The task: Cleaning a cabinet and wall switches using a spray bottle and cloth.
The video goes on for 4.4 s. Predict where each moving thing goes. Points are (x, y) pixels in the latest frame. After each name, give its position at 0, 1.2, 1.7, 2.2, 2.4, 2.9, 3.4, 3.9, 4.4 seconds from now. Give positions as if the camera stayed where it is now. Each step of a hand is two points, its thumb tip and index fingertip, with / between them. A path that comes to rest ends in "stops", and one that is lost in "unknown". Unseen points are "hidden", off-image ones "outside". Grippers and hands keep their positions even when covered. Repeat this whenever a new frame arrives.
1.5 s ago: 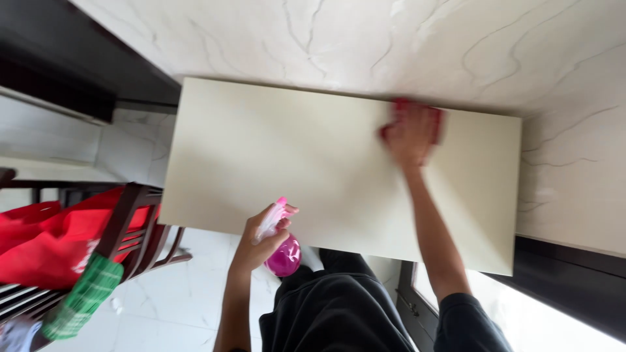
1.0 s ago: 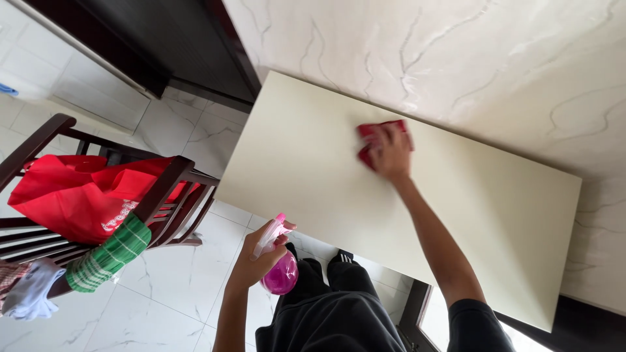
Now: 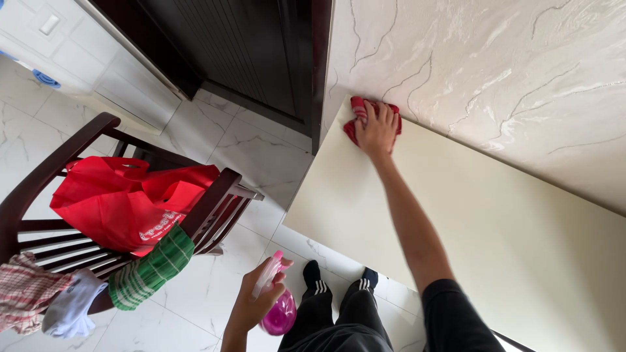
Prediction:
pink spray bottle: (276, 301) (285, 279) (277, 285) (277, 294) (285, 289) (313, 285) (361, 285) (400, 273) (402, 259)
dark red cloth: (373, 122) (358, 156) (409, 169) (335, 240) (451, 240) (435, 274) (469, 291) outside outside
left hand: (283, 286)/(289, 258) (293, 270)/(301, 248) (284, 280)/(290, 254) (287, 288)/(297, 267) (298, 286)/(310, 264) (333, 283)/(346, 258) (390, 285)/(406, 267) (432, 272)/(439, 253) (431, 256)/(435, 236)
right hand: (357, 121)/(365, 102) (347, 166)/(352, 148) (389, 169)/(399, 152) (333, 254)/(323, 230) (438, 241)/(446, 224) (431, 285)/(435, 261) (461, 298)/(476, 276) outside (625, 296)/outside

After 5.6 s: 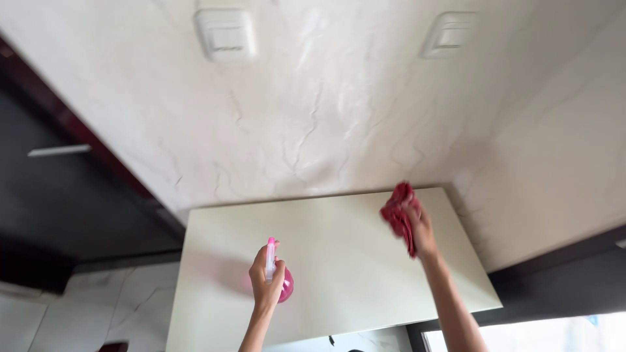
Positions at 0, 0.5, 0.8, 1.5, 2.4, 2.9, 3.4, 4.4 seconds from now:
pink spray bottle: (280, 279) (303, 259) (300, 262) (300, 262) (300, 262) (300, 262) (297, 259) (227, 329)
dark red cloth: (401, 215) (479, 40) (484, 37) (493, 68) (484, 85) (441, 101) (356, 248) (277, 262)
left hand: (280, 263)/(278, 245) (308, 242)/(302, 226) (296, 277)/(273, 230) (436, 66)/(459, 36) (424, 63)/(458, 33) (403, 87)/(417, 55) (327, 281)/(303, 230) (219, 324)/(209, 314)
right hand: (406, 204)/(400, 198) (463, 46)/(469, 13) (461, 51)/(460, 19) (474, 68)/(479, 35) (468, 86)/(467, 60) (424, 109)/(415, 89) (347, 256)/(341, 239) (276, 279)/(271, 267)

